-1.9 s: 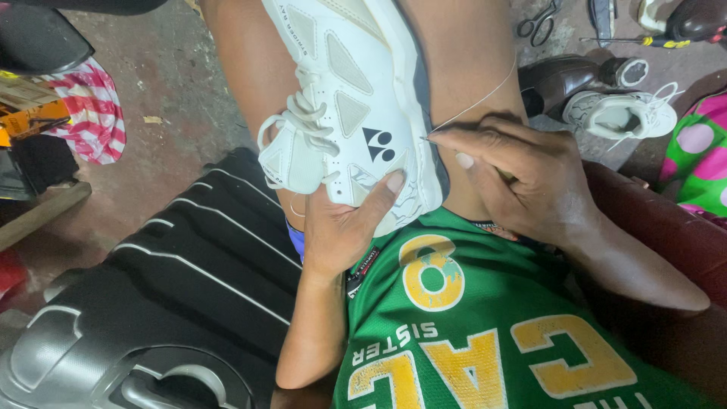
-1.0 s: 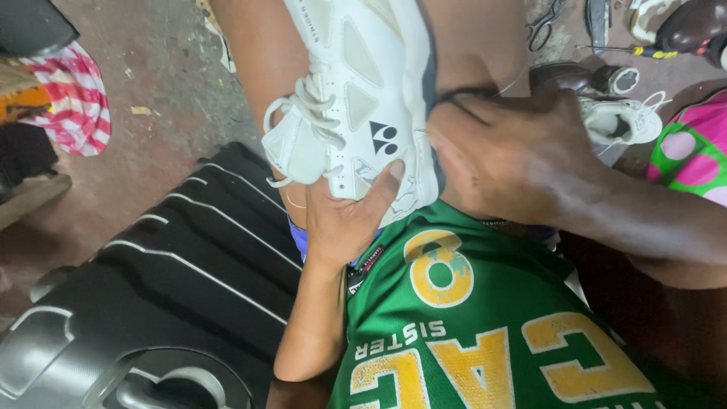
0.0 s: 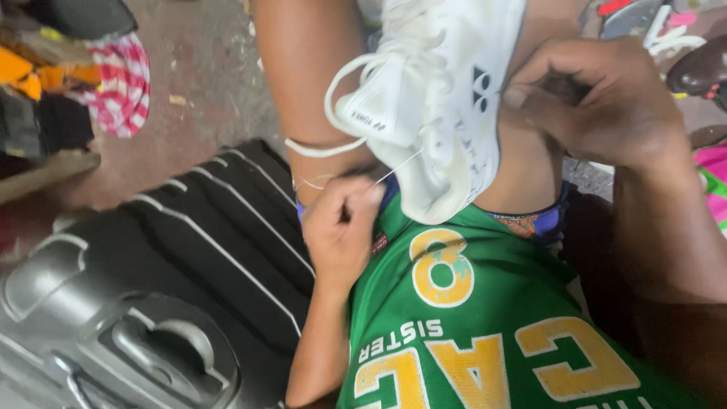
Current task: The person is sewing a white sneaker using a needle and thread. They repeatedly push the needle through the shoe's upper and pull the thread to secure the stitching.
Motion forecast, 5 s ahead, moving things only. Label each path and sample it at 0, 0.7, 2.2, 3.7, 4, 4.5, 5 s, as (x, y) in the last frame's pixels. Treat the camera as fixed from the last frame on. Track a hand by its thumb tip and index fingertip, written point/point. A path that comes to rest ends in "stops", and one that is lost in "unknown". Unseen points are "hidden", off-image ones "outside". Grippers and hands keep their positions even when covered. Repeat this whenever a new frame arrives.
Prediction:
white Yonex sneaker: (437, 74) (407, 87) (399, 74) (417, 19) (413, 31) (427, 28) (407, 68)
stitching awl with yellowish handle: (545, 91) (489, 111) (502, 88) (509, 127) (512, 122) (517, 114) (512, 111)
white sewing thread: (395, 168) hidden (485, 51) (529, 38) (558, 29) (527, 48) (517, 65)
left hand: (375, 184)/(371, 179) (400, 152)/(420, 161) (397, 143)/(407, 139) (514, 131)/(506, 2) (512, 143)/(490, 9) (460, 140)/(477, 100) (392, 162)/(392, 160)
right hand: (510, 95)/(516, 92) (497, 127)/(487, 118) (473, 104)/(539, 91) (480, 141)/(479, 119) (615, 45)/(624, 34) (531, 103)/(525, 70) (445, 152)/(491, 58)

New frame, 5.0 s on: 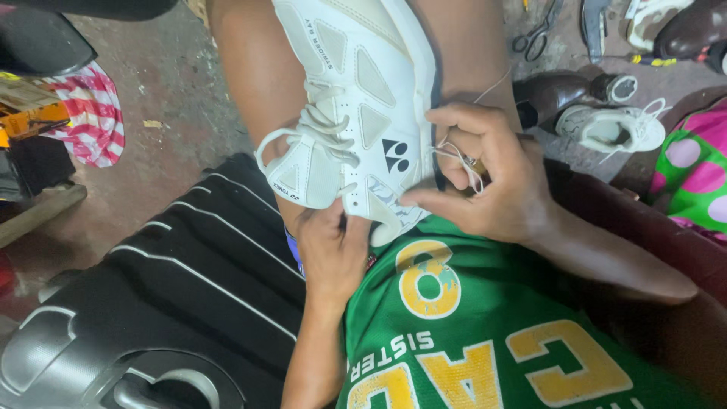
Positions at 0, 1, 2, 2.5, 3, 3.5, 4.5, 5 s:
stitching awl with yellowish handle: (470, 162) (465, 166) (501, 162) (407, 178) hidden hidden (438, 156) (424, 152)
white sewing thread: (457, 153) (443, 144) (467, 120) (440, 89) (434, 119) (465, 135) (470, 116) (470, 116)
left hand: (364, 206)/(365, 202) (375, 197)/(372, 189) (379, 207)/(383, 183) (384, 201)/(378, 178) (378, 214)/(387, 180) (395, 202)/(394, 170) (396, 196)/(395, 175) (391, 186)/(386, 166)
right hand: (410, 203)/(442, 115) (418, 208)/(435, 116) (461, 166)/(467, 167) (373, 157)/(392, 160) (456, 130)/(454, 139) (541, 112)/(522, 100) (459, 165)/(439, 145) (433, 152)/(442, 156)

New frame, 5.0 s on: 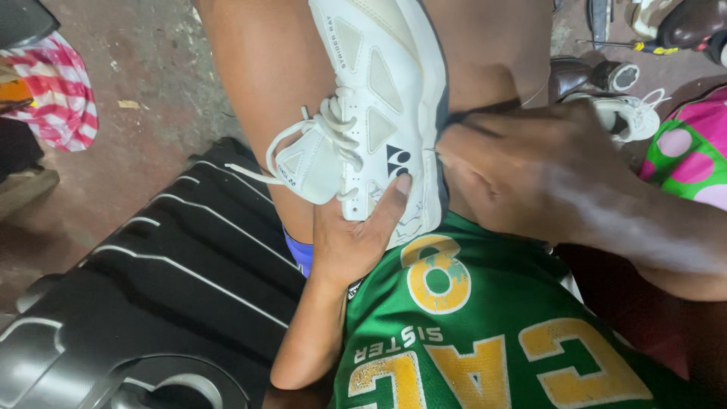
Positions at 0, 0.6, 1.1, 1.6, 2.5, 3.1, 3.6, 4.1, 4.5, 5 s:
white Yonex sneaker: (373, 125) (403, 108) (405, 110) (390, 113) (373, 111) (374, 120) (383, 110) (379, 113) (364, 115) (385, 93)
stitching awl with yellowish handle: (437, 150) (533, 116) (537, 125) (525, 115) (523, 125) (485, 128) (473, 129) (502, 129) (557, 144) hidden
white sewing thread: (532, 97) (311, 236) (313, 235) (355, 240) (422, 166) (459, 124) (461, 128) (475, 122) (472, 137) (480, 139)
left hand: (400, 185)/(394, 162) (264, 251)/(278, 252) (361, 224)/(352, 217) (366, 231)/(332, 202) (377, 192)/(391, 199) (393, 194)/(392, 173) (392, 187)/(397, 166) (383, 193)/(393, 185) (385, 237)/(362, 238) (445, 181)/(448, 150)
right hand: (447, 150)/(456, 154) (487, 127)/(498, 117) (499, 143)/(497, 127) (498, 128)/(491, 110) (492, 142)/(486, 121) (493, 146)/(485, 124) (451, 151)/(504, 138) (476, 143)/(534, 124) (516, 145)/(585, 146) (471, 172)/(492, 135)

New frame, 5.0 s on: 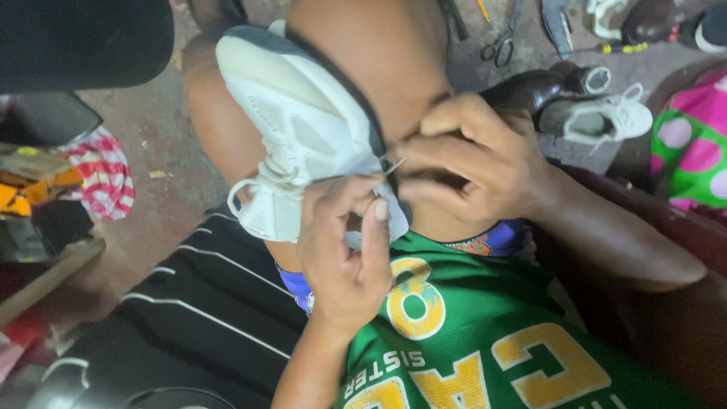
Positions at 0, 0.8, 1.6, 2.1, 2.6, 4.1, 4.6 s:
white Yonex sneaker: (309, 142) (307, 143) (332, 153) (322, 160) (331, 154) (307, 132) (327, 146)
stitching awl with yellowish handle: hidden hidden (465, 165) (415, 175) (463, 185) (347, 169) (498, 115)
white sewing thread: (392, 168) (431, 148) (419, 171) (298, 247) (404, 157) (375, 101) (415, 124)
left hand: (376, 206)/(369, 181) (439, 217)/(370, 131) (341, 244)/(339, 226) (269, 251)/(270, 285) (357, 225)/(357, 221) (349, 209)/(343, 191) (376, 231)/(362, 194)
right hand: (408, 194)/(418, 161) (510, 76)/(526, 67) (451, 182)/(437, 125) (369, 213)/(392, 139) (441, 227)/(420, 129) (321, 144)/(337, 154) (510, 72)/(481, 94)

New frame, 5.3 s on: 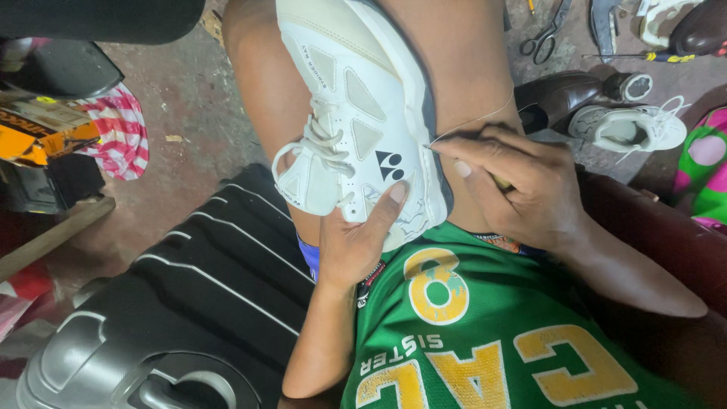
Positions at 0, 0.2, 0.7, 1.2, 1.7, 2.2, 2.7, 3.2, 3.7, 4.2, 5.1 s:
white Yonex sneaker: (360, 134) (360, 133) (358, 134) (363, 142) (397, 127) (410, 120) (381, 135) (374, 139) (373, 149) (373, 147) (355, 144)
stitching awl with yellowish handle: (488, 173) (488, 171) (447, 154) (449, 157) (492, 114) (520, 104) (492, 141) (448, 144) (432, 156) (444, 152) (526, 163)
white sewing thread: (475, 119) (475, 119) (475, 119) (475, 119) (475, 119) (319, 236) hidden hidden hidden (439, 149) (459, 156)
left hand: (398, 195)/(396, 170) (398, 193)/(397, 170) (399, 190)/(394, 166) (399, 211)/(391, 184) (235, 265)/(221, 258) (314, 254)/(315, 259) (371, 205)/(389, 223) (386, 206)/(387, 189) (385, 209)/(379, 188) (378, 206)/(377, 183) (454, 212)/(445, 187)
right hand: (461, 160)/(440, 141) (461, 161)/(442, 140) (465, 159)/(439, 139) (430, 154)/(440, 148) (463, 132)/(463, 117) (487, 121)/(490, 114) (462, 156)/(458, 138) (466, 155)/(461, 140) (438, 168)/(448, 157) (426, 176)/(479, 157) (489, 171)/(547, 161)

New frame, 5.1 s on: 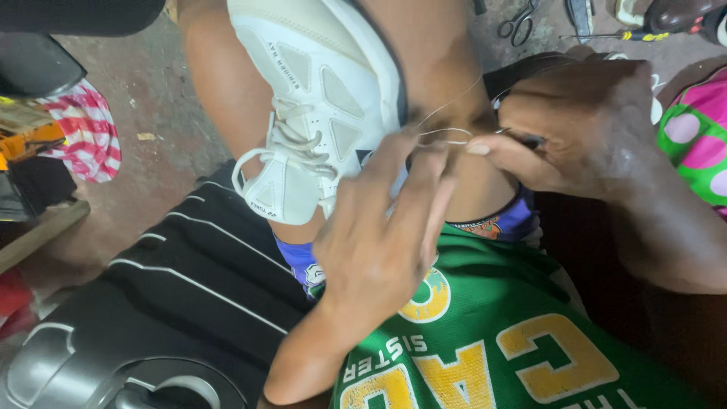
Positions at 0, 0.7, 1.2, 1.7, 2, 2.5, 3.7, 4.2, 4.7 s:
white Yonex sneaker: (327, 119) (323, 105) (335, 103) (326, 117) (323, 118) (334, 116) (344, 122) (343, 131) (348, 128)
stitching awl with yellowish handle: (511, 136) hidden hidden (464, 173) hidden hidden (443, 133) (440, 145) (461, 148)
white sewing thread: (443, 133) (435, 143) (412, 138) (403, 174) (449, 127) (422, 158) (282, 219) (356, 181) (438, 140)
left hand: (436, 189)/(424, 162) (422, 163)/(411, 121) (382, 178)/(368, 129) (445, 186)/(394, 89) (448, 186)/(386, 86) (400, 205)/(382, 178) (341, 216)/(321, 194) (343, 190)/(355, 186) (344, 192)/(341, 202)
right hand: (473, 146)/(533, 133) (448, 171)/(482, 147) (433, 143)/(427, 119) (418, 172)/(426, 154) (502, 124)/(510, 107) (463, 147)/(452, 116) (389, 173)/(416, 90) (389, 182)/(419, 76) (417, 163)/(434, 123)

